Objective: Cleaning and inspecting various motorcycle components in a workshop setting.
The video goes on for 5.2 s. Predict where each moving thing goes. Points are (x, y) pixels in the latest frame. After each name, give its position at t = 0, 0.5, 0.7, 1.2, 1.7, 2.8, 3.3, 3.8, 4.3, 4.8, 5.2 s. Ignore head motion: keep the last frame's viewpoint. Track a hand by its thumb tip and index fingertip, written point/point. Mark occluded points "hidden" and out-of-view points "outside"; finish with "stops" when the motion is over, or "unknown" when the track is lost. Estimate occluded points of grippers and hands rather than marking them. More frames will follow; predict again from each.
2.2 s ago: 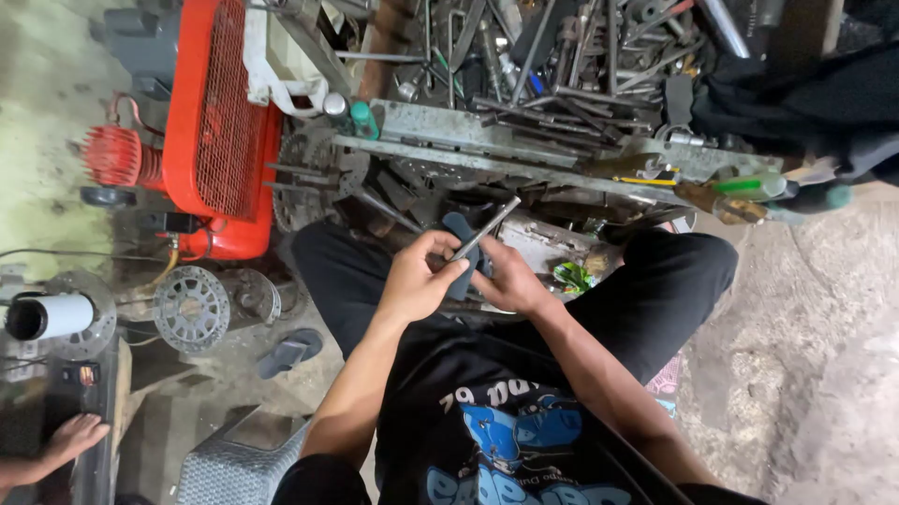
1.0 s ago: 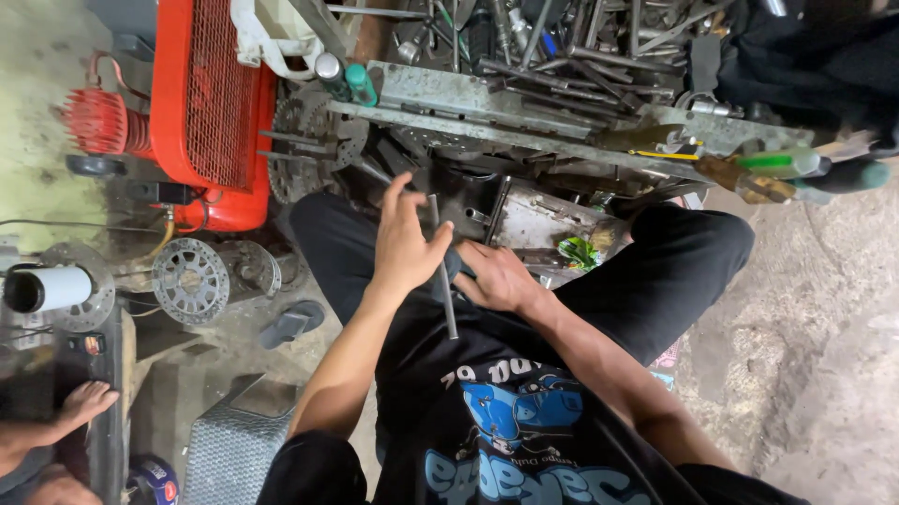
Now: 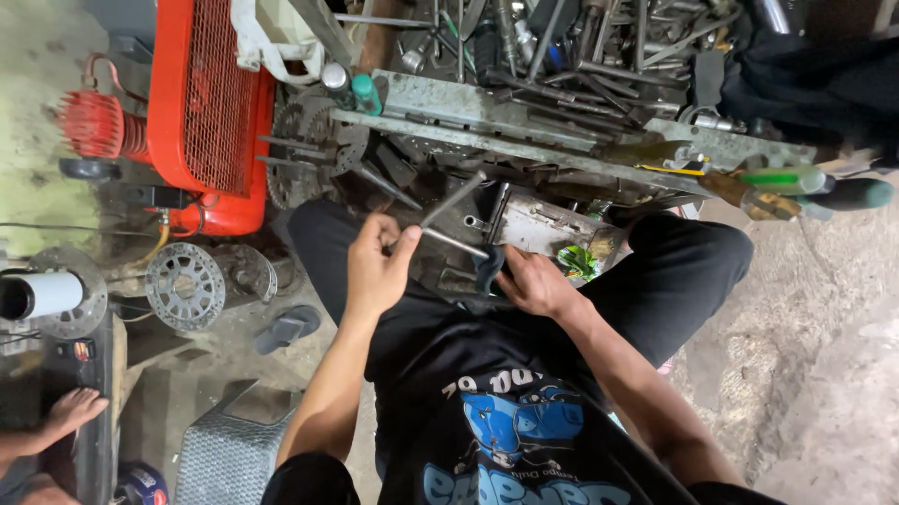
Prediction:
long metal T-handle wrench: (468, 248) (460, 247) (452, 252) (450, 267) (426, 254) (396, 234) (412, 224) (404, 204) (396, 219) (397, 224) (357, 220)
dark blue-grey cloth: (489, 268) (471, 258) (451, 253) (472, 263) (487, 270) (483, 256) (491, 265) (484, 245) (454, 249) (464, 250) (503, 243)
left hand: (417, 230)/(396, 234) (458, 310)/(449, 261) (453, 346)/(455, 276) (451, 262)/(436, 265) (320, 201)/(324, 223) (426, 221)/(438, 228) (442, 218)/(456, 228) (435, 206)/(454, 222) (440, 219)/(454, 224) (360, 200)/(391, 208) (302, 213)/(336, 220)
right hand: (498, 276)/(506, 261) (470, 249)/(460, 242) (467, 257)/(447, 242) (438, 286)/(434, 275) (495, 272)/(501, 261) (373, 393)/(360, 294) unknown

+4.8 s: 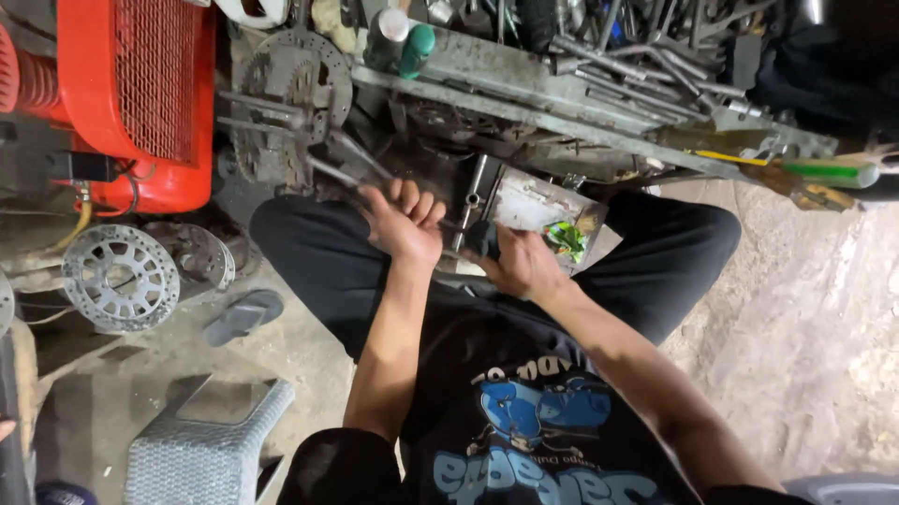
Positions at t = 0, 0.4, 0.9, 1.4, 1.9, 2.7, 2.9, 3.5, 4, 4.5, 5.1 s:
long metal T-handle wrench: (407, 210) (360, 205) (359, 210) (342, 203) (372, 197) (397, 245) (394, 233) (388, 235) (381, 243) (382, 253) (393, 251)
dark blue-grey cloth: (483, 240) (521, 231) (491, 227) (505, 182) (529, 173) (529, 169) (532, 174) (531, 164) (538, 180) (515, 190) (549, 173)
left hand: (363, 181)/(400, 192) (291, 196)/(335, 206) (301, 216)/(356, 211) (252, 225)/(322, 209) (264, 242)/(344, 209) (332, 288)/(396, 238) (329, 286)/(388, 237) (324, 283)/(385, 236) (321, 289)/(383, 243) (308, 288)/(381, 253) (328, 284)/(397, 255)
right hand: (467, 254)/(498, 229) (567, 211)/(537, 215) (539, 208)/(510, 232) (552, 163)/(507, 159) (563, 161)/(526, 142) (562, 170)/(554, 186) (559, 181)/(556, 187) (555, 168)/(537, 171) (549, 204)/(537, 172) (546, 197)/(523, 167) (575, 190)/(557, 156)

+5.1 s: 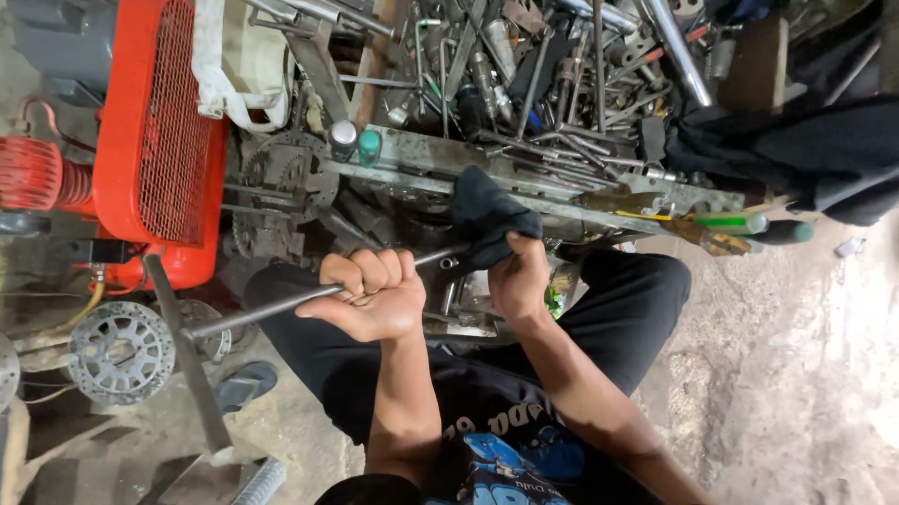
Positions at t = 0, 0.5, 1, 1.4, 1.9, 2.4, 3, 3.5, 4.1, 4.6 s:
long metal T-handle wrench: (351, 285) (358, 275) (446, 242) (422, 266) (385, 261) (419, 255) (440, 268) (388, 251) (415, 333) (429, 284)
dark blue-grey cloth: (490, 222) (484, 229) (488, 275) (505, 280) (445, 247) (542, 269) (570, 299) (595, 234) (516, 304) (489, 305)
left hand: (293, 312)/(355, 289) (300, 301)/(356, 281) (321, 279)/(300, 224) (292, 269)/(316, 259) (285, 281)/(297, 277) (290, 265)/(289, 274) (275, 269)/(300, 278) (285, 300)/(293, 292) (300, 328)/(297, 303) (367, 269)/(338, 273)
right hand: (514, 235)/(496, 208) (502, 255)/(495, 243) (490, 273)/(495, 268) (508, 276)/(517, 275) (455, 259)/(464, 258) (546, 254)/(538, 252) (596, 244)/(578, 264) (629, 226)/(612, 208) (540, 292)/(528, 288) (496, 290)/(491, 289)

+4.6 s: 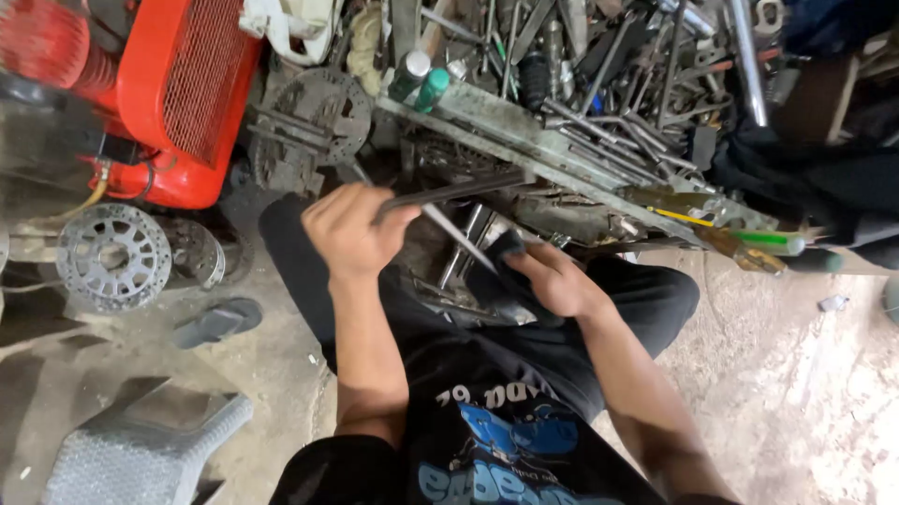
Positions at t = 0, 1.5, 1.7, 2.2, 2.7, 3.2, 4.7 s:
long metal T-handle wrench: (461, 238) (479, 177) (474, 216) (439, 268) (454, 260) (420, 227) (397, 188)
dark blue-grey cloth: (506, 276) (486, 185) (470, 202) (455, 270) (464, 257) (471, 261) (534, 260)
left hand: (420, 200)/(381, 200) (478, 235)/(447, 217) (518, 290)/(496, 226) (455, 196)/(455, 154) (417, 231)/(433, 230) (387, 202)/(437, 154) (373, 223)/(397, 239)
right hand: (518, 262)/(510, 262) (479, 200)/(475, 176) (464, 244)/(460, 207) (445, 282)/(454, 261) (462, 277)/(466, 275) (464, 270)/(470, 272) (555, 263)/(536, 257)

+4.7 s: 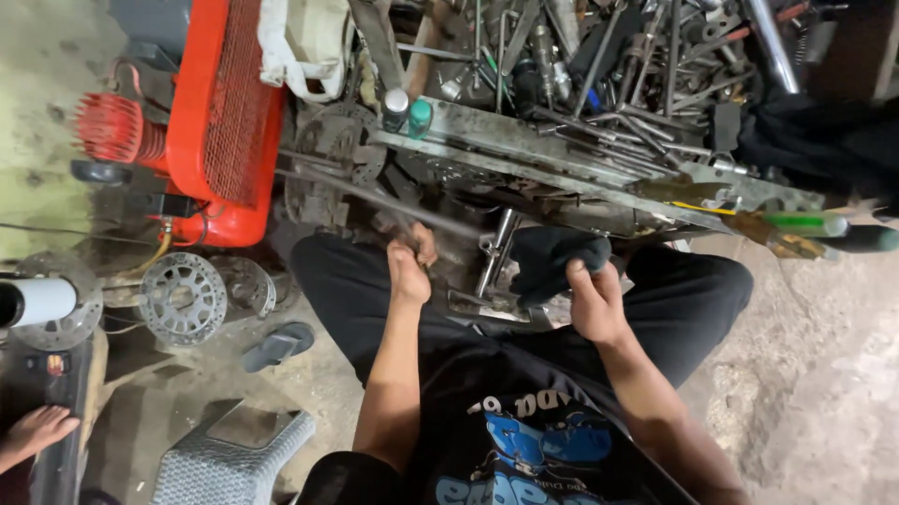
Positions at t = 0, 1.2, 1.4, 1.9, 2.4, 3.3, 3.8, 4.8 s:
long metal T-handle wrench: (410, 212) (486, 265) (485, 266) (498, 266) (502, 267) (515, 253) (522, 243) (511, 272)
dark blue-grey cloth: (553, 261) (574, 250) (549, 250) (587, 260) (577, 256) (598, 283) (564, 298) (558, 243)
left hand: (391, 249)/(419, 259) (500, 266)/(488, 266) (512, 268)/(492, 268) (517, 267)/(506, 270) (530, 272)/(511, 279) (534, 255)/(514, 262) (520, 245)/(516, 256) (510, 272)/(515, 289)
right hand: (574, 262)/(556, 258) (573, 240)/(572, 243) (556, 241)/(537, 239) (591, 242)/(588, 258) (583, 244)/(582, 261) (595, 240)/(587, 272) (575, 257)/(559, 277) (548, 240)/(557, 233)

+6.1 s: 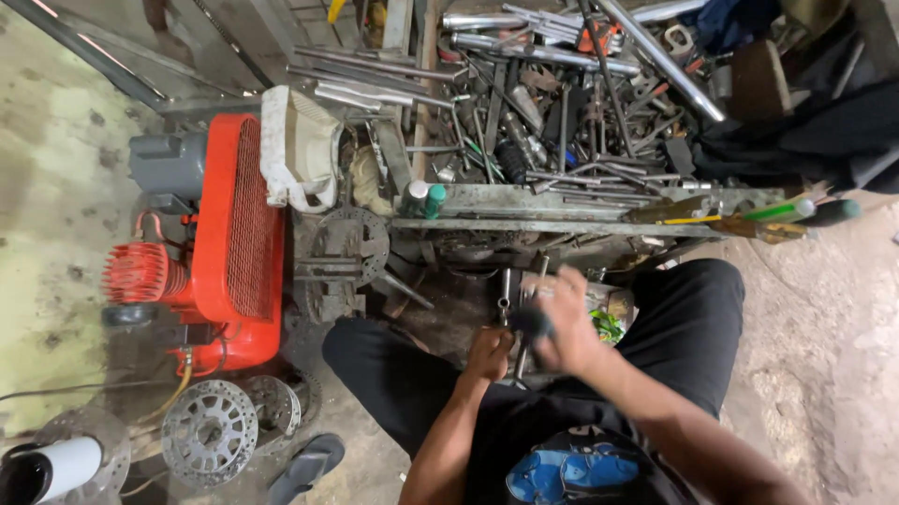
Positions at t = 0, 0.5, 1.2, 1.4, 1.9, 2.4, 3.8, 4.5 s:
long metal T-handle wrench: (511, 334) (511, 331) (518, 341) (509, 351) (510, 332) (519, 330) (512, 352) (517, 333)
dark blue-grey cloth: (531, 325) (539, 300) (559, 280) (526, 347) (559, 293) (549, 291) (535, 340) (572, 304)
left hand: (516, 339)/(519, 343) (510, 336)/(506, 348) (516, 347)/(514, 346) (514, 353)/(517, 353) (511, 338)/(502, 359) (514, 338)/(509, 352) (521, 342)/(523, 351) (514, 340)/(511, 352)
right hand: (532, 331)/(523, 309) (538, 312)/(535, 297) (555, 286)/(550, 274) (527, 375)/(511, 341) (558, 298)/(556, 283) (539, 306)/(537, 287) (533, 368)/(520, 338) (567, 305)/(562, 291)

